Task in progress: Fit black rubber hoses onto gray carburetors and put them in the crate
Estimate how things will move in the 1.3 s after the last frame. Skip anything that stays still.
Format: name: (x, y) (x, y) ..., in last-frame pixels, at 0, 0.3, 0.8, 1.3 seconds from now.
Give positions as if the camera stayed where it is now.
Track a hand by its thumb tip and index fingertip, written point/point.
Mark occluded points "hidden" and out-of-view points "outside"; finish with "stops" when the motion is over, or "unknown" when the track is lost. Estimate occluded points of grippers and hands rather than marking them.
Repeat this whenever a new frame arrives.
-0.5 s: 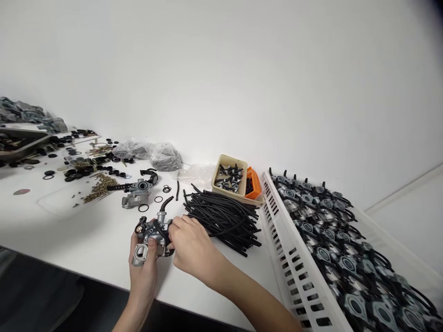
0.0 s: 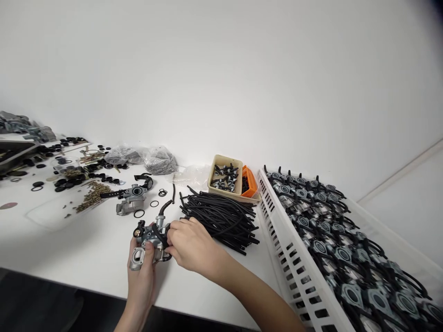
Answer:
left hand: (150, 238)/(148, 231) (148, 238)/(150, 229) (140, 236)/(147, 224) (139, 235)/(149, 224)
right hand: (166, 249)/(172, 247) (166, 254)/(172, 251) (151, 248)/(161, 204) (158, 241)/(159, 210)

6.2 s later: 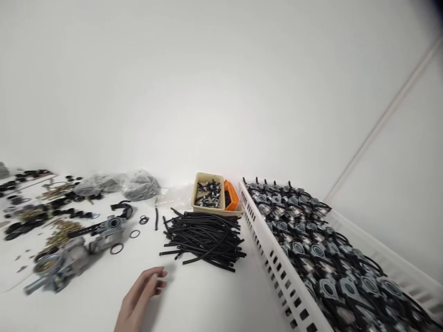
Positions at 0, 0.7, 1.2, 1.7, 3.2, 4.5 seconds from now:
black wristwatch: (125, 210) (124, 213) (134, 199) (159, 284) (134, 210) (132, 209)
gray carburetor: (66, 263) (66, 263) (66, 263) (66, 263) (66, 263) (171, 323)
left hand: (158, 276)/(163, 273) (133, 206)/(129, 202) (140, 206)/(140, 194) (166, 306)/(160, 250) (140, 202)/(143, 199) (160, 317)/(188, 282)

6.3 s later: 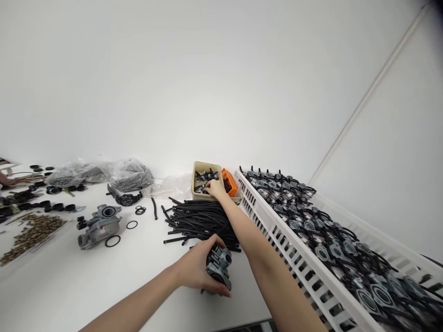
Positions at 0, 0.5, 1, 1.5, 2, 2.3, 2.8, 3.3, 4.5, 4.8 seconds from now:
gray carburetor: (217, 267) (217, 266) (213, 264) (208, 272) (208, 277) stops
metal cap with curved black rubber sleeve: hidden hidden (245, 242) (239, 255) (237, 262) stops
left hand: (225, 298)/(223, 250) (227, 298)/(223, 251) (226, 292)/(224, 251) (229, 281)/(225, 258) (230, 289)/(228, 265) stops

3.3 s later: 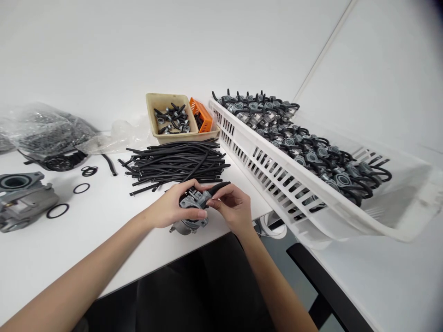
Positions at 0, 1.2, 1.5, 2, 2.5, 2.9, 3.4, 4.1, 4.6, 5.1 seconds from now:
right hand: (206, 202)/(215, 200) (209, 202)/(225, 196) (207, 202)/(214, 186) (212, 198)/(207, 188) (213, 196)/(207, 187) (210, 198)/(206, 188) (207, 200)/(203, 190) (209, 197)/(201, 191) (208, 199)/(203, 191) (204, 197)/(202, 186)

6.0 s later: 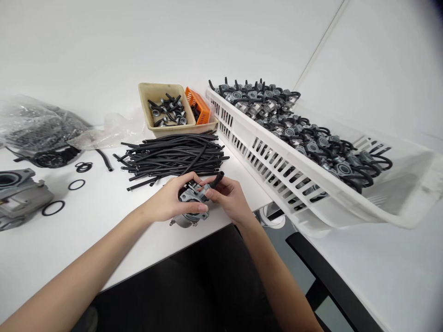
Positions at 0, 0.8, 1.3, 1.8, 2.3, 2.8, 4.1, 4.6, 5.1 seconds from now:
right hand: (202, 191)/(200, 185) (210, 192)/(206, 187) (210, 194)/(215, 192) (207, 194)/(204, 180) (202, 190)/(198, 176) (201, 192)/(199, 187) (208, 197)/(206, 189) (205, 197)/(204, 186) (202, 196)/(201, 181)

